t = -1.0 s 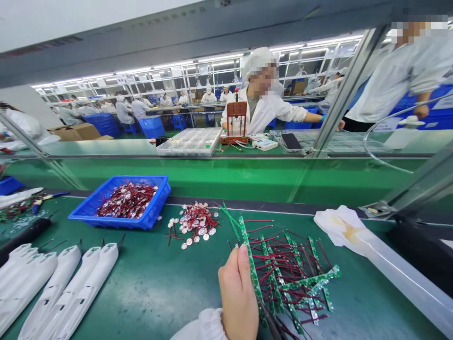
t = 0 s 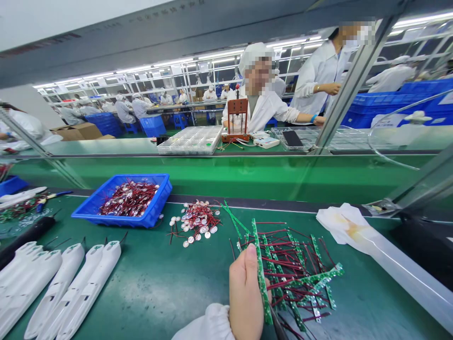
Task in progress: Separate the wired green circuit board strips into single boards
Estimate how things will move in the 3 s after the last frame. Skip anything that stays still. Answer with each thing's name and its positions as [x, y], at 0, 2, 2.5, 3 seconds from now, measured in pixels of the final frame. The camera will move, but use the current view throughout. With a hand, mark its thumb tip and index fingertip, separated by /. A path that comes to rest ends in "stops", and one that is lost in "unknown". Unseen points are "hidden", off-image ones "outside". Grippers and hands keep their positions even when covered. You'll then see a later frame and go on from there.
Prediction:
black soldering iron: [279, 328] outside hidden hidden
right hand: [240, 271]/[223, 264] outside unknown

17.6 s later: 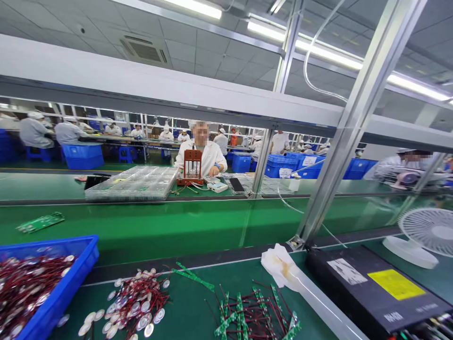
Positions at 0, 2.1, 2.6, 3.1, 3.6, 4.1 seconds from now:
wired green circuit board strip: [226, 324] [226, 324] [226, 324] [226, 324] [231, 301] [251, 334]

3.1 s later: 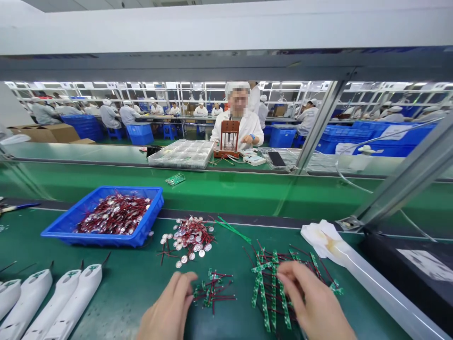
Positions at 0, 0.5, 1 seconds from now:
wired green circuit board strip: [265, 267] [268, 252] [289, 278]
right hand: [278, 272]/[278, 277] [275, 251]/[268, 252] [295, 267]/[294, 277]

